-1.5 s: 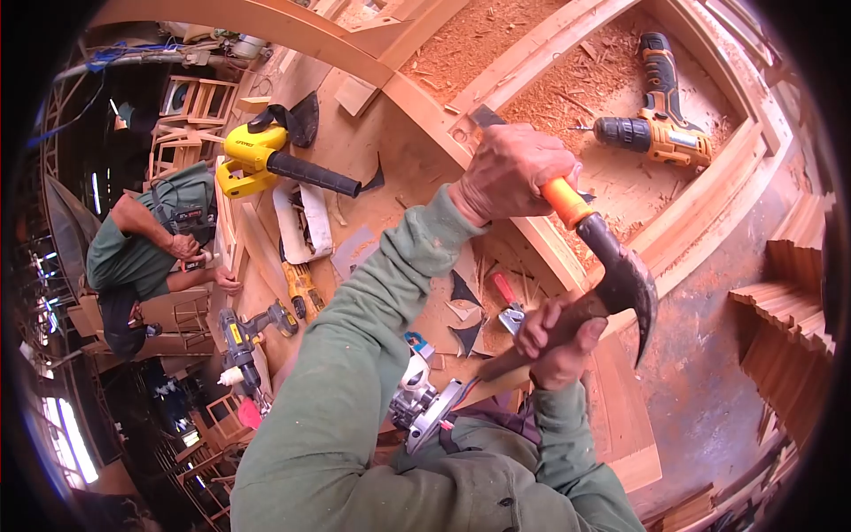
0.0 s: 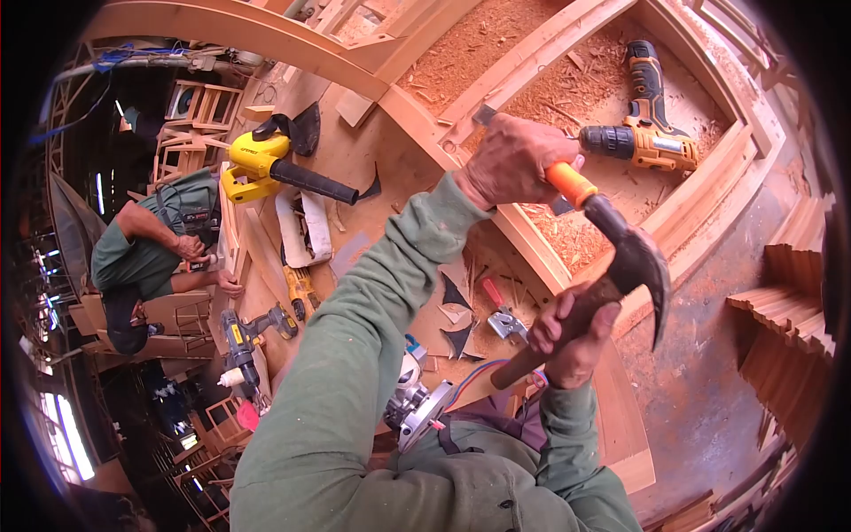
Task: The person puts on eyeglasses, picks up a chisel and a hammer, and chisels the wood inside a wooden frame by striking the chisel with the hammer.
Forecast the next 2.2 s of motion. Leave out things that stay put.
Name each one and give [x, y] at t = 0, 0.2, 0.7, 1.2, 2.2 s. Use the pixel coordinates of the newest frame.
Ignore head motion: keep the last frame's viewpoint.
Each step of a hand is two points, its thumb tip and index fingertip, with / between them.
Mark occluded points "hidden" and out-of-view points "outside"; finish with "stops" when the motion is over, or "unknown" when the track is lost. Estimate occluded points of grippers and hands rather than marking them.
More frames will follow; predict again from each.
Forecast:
chisel with orange handle: [560, 176] [562, 180] [546, 182] [455, 81] [734, 87]
claw hammer with wooden handle: [594, 299] [607, 327] [609, 313] [631, 322] [757, 276]
left hand: [571, 172]/[562, 161] [572, 174]/[560, 166] [554, 174]/[551, 161] [474, 88]/[465, 72] [724, 70]/[731, 73]
right hand: [625, 305]/[565, 309] [633, 344]/[567, 335] [633, 318]/[581, 326] [653, 327]/[602, 341] [774, 270]/[740, 299]

